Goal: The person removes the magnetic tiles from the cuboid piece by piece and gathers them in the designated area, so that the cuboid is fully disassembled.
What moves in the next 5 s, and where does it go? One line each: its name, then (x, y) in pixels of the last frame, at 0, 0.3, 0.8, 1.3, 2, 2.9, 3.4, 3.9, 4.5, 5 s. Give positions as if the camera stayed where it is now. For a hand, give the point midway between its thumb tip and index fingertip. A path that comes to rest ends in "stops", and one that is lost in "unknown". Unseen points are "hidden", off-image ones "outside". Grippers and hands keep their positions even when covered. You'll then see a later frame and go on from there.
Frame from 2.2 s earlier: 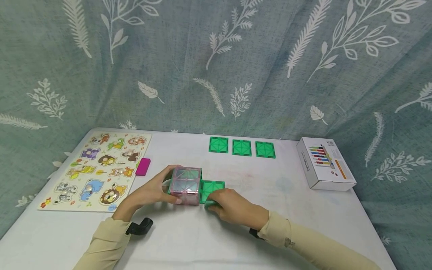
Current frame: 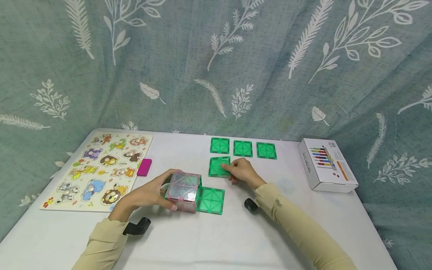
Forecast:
green square magnetic tile: (211, 200) (211, 200) (211, 200) (211, 200) (211, 201) (211, 201) (211, 202) (215, 208) (220, 211) (239, 187)
right hand: (217, 170) (217, 172) (218, 173) (217, 174) (202, 200) (202, 202) (201, 201) (202, 199) (208, 195) (228, 173)

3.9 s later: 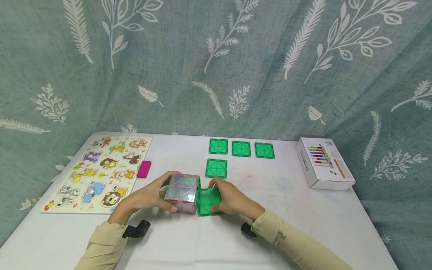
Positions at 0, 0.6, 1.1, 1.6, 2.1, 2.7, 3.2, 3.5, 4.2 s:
green square magnetic tile: (210, 202) (214, 205) (233, 184) (244, 176) (246, 171) (243, 170) stops
right hand: (201, 199) (207, 195) (226, 173) (238, 166) (242, 162) stops

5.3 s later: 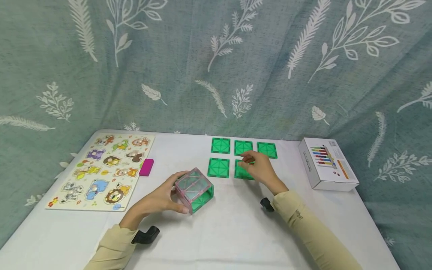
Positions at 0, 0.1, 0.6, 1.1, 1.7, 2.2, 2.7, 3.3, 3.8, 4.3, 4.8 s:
pink square magnetic tile: (193, 184) (194, 185) (194, 185) (191, 187) (193, 186) (193, 186) (193, 186) (195, 179) (212, 172) (233, 171) (261, 165)
right hand: (231, 160) (223, 162) (193, 183) (182, 189) (175, 190) (175, 190) (176, 189) (178, 176) (197, 172) (216, 167) (247, 161)

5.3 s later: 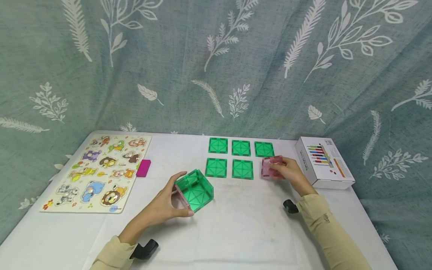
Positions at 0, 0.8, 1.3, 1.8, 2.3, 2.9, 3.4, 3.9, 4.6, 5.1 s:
green square magnetic tile: (205, 183) (205, 183) (204, 184) (202, 186) (200, 186) (200, 187) (201, 191) (198, 194) stops
pink square magnetic tile: (182, 200) (183, 201) (184, 204) (187, 209) (188, 212) (191, 213) (192, 219) (193, 223) stops
magnetic tile cuboid: (194, 191) (194, 192) (193, 193) (195, 196) (194, 197) (196, 199) (197, 205) (195, 209) stops
left hand: (182, 192) (183, 184) (180, 184) (178, 185) (179, 190) (180, 193) (180, 199) (177, 203) stops
right hand: (262, 162) (263, 163) (265, 164) (264, 166) (266, 160) (221, 169) (198, 188) (186, 198) stops

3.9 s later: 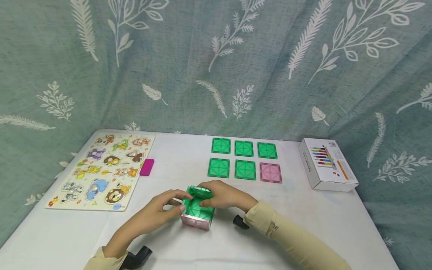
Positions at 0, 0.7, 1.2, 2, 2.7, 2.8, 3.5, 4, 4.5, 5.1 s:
green square magnetic tile: (200, 194) (198, 194) (199, 193) (200, 192) (205, 189) (208, 190) (214, 189) stops
pink square magnetic tile: (196, 222) (195, 224) (194, 224) (194, 224) (193, 227) (193, 227) (191, 233) stops
magnetic tile cuboid: (198, 208) (197, 210) (196, 211) (196, 210) (196, 212) (196, 212) (196, 219) stops
left hand: (181, 202) (182, 202) (182, 202) (181, 202) (180, 205) (180, 206) (181, 211) (179, 212) (178, 213) (177, 215)
right hand: (189, 198) (188, 195) (188, 196) (188, 196) (194, 186) (196, 184) (205, 183) (204, 185) stops

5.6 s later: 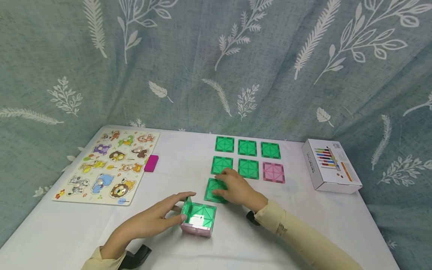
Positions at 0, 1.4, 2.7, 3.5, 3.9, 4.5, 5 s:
pink square magnetic tile: (196, 231) (190, 229) (201, 236) (244, 185) (245, 186) (245, 192) (245, 193)
right hand: (205, 185) (183, 234) (190, 238) (232, 186) (233, 184) (231, 190) (231, 192)

